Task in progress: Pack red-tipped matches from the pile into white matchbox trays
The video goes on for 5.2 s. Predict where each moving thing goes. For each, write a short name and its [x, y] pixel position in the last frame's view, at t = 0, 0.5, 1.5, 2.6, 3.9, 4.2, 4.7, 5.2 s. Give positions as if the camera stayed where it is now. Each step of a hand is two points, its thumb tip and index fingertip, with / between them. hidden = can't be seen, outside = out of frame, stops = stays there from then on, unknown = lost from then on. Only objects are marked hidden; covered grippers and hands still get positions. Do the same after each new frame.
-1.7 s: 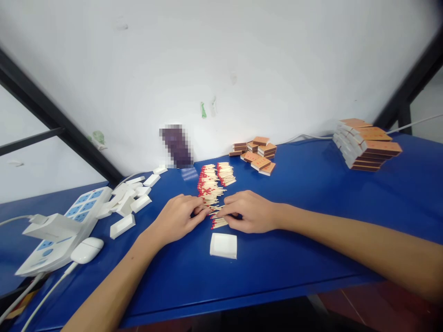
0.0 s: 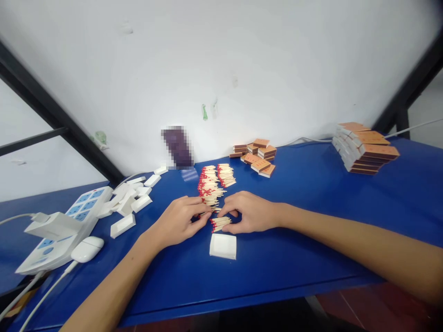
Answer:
white matchbox tray: [223, 245] [223, 245] [223, 245] [224, 237] [220, 231] [221, 229] [223, 235] [224, 233]
bunch of red-tipped matches: [221, 223] [222, 222] [227, 219] [224, 237] [220, 237] [221, 234] [224, 241] [224, 240]
left hand: [208, 214]/[215, 214] [209, 213]/[210, 216] [219, 255]/[215, 235] [225, 249]/[213, 236] [224, 240]/[209, 229] [222, 238]/[211, 226] [222, 248]/[213, 233] [223, 245]/[212, 231]
right hand: [225, 230]/[221, 223] [224, 224]/[227, 226] [229, 224]/[233, 224] [224, 246]/[228, 245] [229, 234]/[226, 238] [232, 222]/[223, 228] [238, 219]/[235, 219] [237, 215]/[240, 219]

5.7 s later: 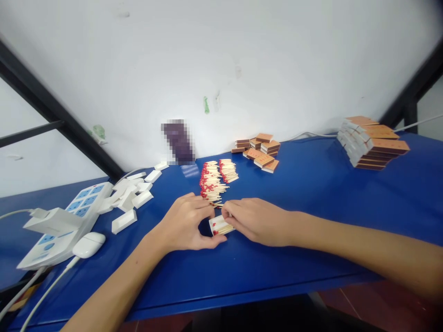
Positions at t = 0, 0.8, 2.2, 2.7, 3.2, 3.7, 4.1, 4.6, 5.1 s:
left hand: [225, 235]/[209, 224] [204, 207]/[206, 208] [210, 207]/[207, 212] [206, 205]/[206, 207] [201, 209]/[201, 210] [204, 209]/[206, 211] [207, 209]/[208, 213] [206, 204]/[206, 205] [204, 206]/[193, 214]
right hand: [229, 221]/[232, 225] [231, 207]/[231, 208] [228, 211]/[227, 213] [227, 208]/[228, 212] [230, 210]/[229, 214] [228, 213]/[225, 215] [226, 214]/[220, 210] [228, 213]/[225, 214] [226, 214]/[219, 212]

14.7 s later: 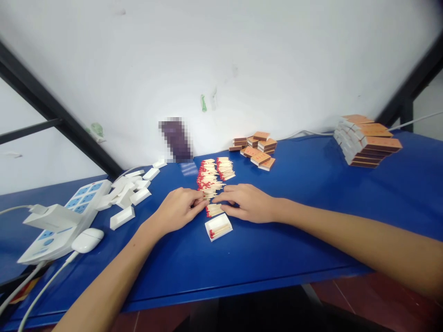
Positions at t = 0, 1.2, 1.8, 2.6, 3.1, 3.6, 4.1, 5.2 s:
bunch of red-tipped matches: [215, 210] [213, 211] [214, 211] [213, 207] [214, 206] [213, 205] [214, 210] [213, 224]
left hand: [207, 202]/[194, 210] [200, 210]/[205, 210] [210, 210]/[207, 211] [210, 211]/[206, 212] [210, 210]/[206, 211] [210, 209]/[207, 208] [211, 216]/[206, 218] [216, 235]/[215, 225]
right hand: [222, 208]/[213, 205] [222, 210]/[215, 203] [221, 210]/[218, 208] [218, 206]/[220, 210] [219, 207]/[219, 207] [219, 204]/[225, 208] [223, 211]/[225, 213] [221, 227]/[224, 228]

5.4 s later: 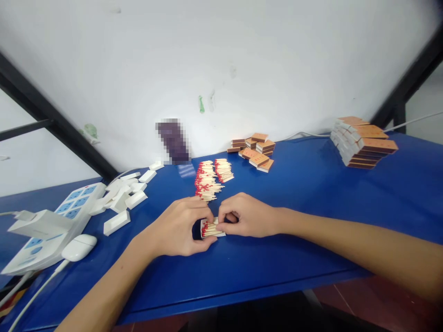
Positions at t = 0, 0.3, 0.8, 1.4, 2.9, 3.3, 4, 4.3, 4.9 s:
left hand: [215, 237]/[211, 230] [215, 236]/[210, 230] [216, 236]/[209, 230] [220, 239]/[211, 227] [190, 206]/[193, 207] [193, 208]/[196, 208] [194, 210]/[196, 209] [196, 201]/[198, 206] [195, 198]/[194, 208]
right hand: [220, 229]/[224, 230] [216, 230]/[228, 229] [224, 227]/[223, 230] [220, 227]/[226, 225] [220, 238]/[213, 219] [223, 208]/[212, 204] [223, 211]/[211, 209] [223, 210]/[208, 205] [222, 204]/[217, 200]

